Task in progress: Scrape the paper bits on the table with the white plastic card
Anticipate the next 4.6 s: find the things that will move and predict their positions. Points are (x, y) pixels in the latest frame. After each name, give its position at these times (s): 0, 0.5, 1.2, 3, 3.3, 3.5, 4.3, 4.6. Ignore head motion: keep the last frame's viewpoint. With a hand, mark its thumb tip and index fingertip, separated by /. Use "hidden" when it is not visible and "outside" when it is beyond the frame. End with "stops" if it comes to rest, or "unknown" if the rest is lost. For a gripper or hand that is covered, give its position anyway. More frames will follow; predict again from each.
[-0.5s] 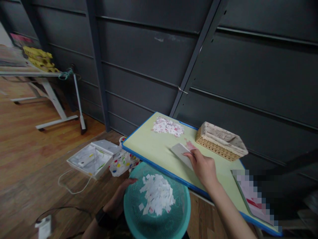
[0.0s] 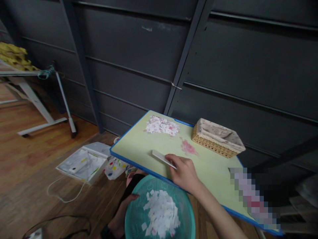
white plastic card: (163, 159) (176, 132) (179, 133) (175, 134) (165, 138) (162, 148) (181, 133) (180, 134)
teal plastic colander: hidden (158, 214) (161, 219) (164, 220) (158, 213) (148, 203) (148, 208) (157, 217)
right hand: (172, 167)/(164, 159) (183, 133)/(180, 131) (186, 135)/(184, 134) (183, 136)/(179, 134) (175, 140)/(169, 139) (171, 148)/(167, 149) (185, 133)/(184, 129) (185, 135)/(184, 135)

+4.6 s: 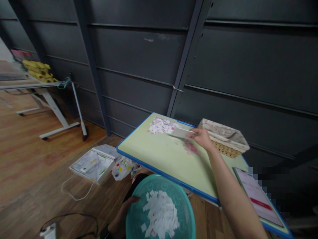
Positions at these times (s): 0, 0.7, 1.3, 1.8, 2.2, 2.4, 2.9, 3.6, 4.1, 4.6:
white plastic card: (182, 133) (186, 133) (188, 136) (190, 136) (186, 137) (175, 140) (176, 145) (181, 126) (178, 131) (178, 131)
left hand: (140, 197)/(144, 194) (141, 202)/(148, 202) stops
right hand: (187, 135)/(186, 135) (193, 135)/(190, 135) (199, 140)/(195, 139) (200, 140)/(196, 139) (196, 141)/(193, 141) (184, 139)/(181, 139) (182, 142)/(180, 143) (185, 125)/(187, 121) (184, 130)/(185, 126) (184, 130)/(184, 126)

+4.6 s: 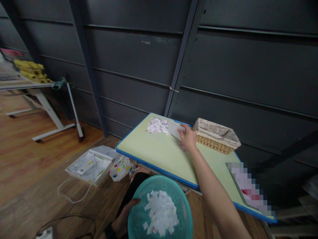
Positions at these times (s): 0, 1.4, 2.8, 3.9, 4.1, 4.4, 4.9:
white plastic card: (175, 130) (171, 132) (167, 137) (174, 138) (173, 140) (173, 141) (171, 142)
teal plastic colander: (160, 212) (160, 212) (160, 212) (151, 201) stops
left hand: (140, 199)/(148, 202) (140, 199)/(145, 205) (140, 199)/(147, 202) (131, 186)/(136, 185) (130, 185)/(134, 187) (131, 185)/(135, 186) (130, 183)/(134, 179)
right hand: (180, 129)/(181, 125) (176, 130)/(176, 129) (172, 135)/(176, 134) (178, 133)/(178, 131) (177, 135)/(177, 133) (176, 136)/(176, 134) (175, 140)/(179, 137)

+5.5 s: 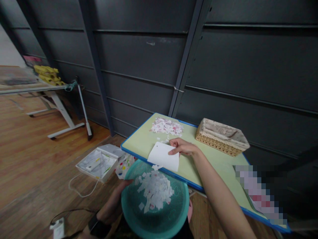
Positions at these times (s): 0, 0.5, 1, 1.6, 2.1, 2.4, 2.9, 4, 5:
white plastic card: (164, 156) (178, 135) (176, 137) (180, 135) (177, 137) (179, 135) stops
right hand: (171, 155)/(175, 149) (184, 132)/(185, 131) (183, 134)/(183, 133) (186, 131)/(185, 131) (182, 133)/(181, 132) (184, 131)/(182, 130) (186, 131)/(185, 128) (187, 131)/(186, 128) (184, 131)/(183, 128)

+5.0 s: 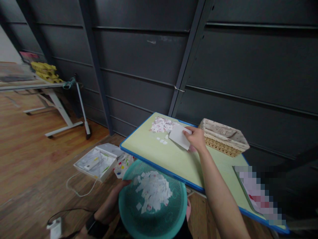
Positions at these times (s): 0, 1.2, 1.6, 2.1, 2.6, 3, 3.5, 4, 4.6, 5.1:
white plastic card: (180, 136) (167, 139) (168, 143) (164, 154) (162, 156) (166, 138) (159, 153) (182, 136) stops
teal plastic colander: (153, 199) (151, 197) (150, 194) (149, 192) (149, 193) (146, 190) (145, 190) (148, 194) (148, 195) (150, 198)
left hand: (133, 181)/(138, 179) (131, 180)/(135, 176) (131, 180)/(134, 180) (130, 179)/(134, 177) (129, 179)/(134, 178) (128, 178)/(132, 177) (126, 178)/(130, 177) (129, 180)/(132, 180) (129, 181)/(131, 182) (131, 181)/(134, 176)
right hand: (184, 131)/(183, 128) (172, 136)/(171, 133) (173, 141)/(175, 140) (170, 152)/(175, 148) (167, 154)/(171, 150) (171, 135)/(170, 134) (166, 145)/(163, 143) (188, 131)/(187, 131) stops

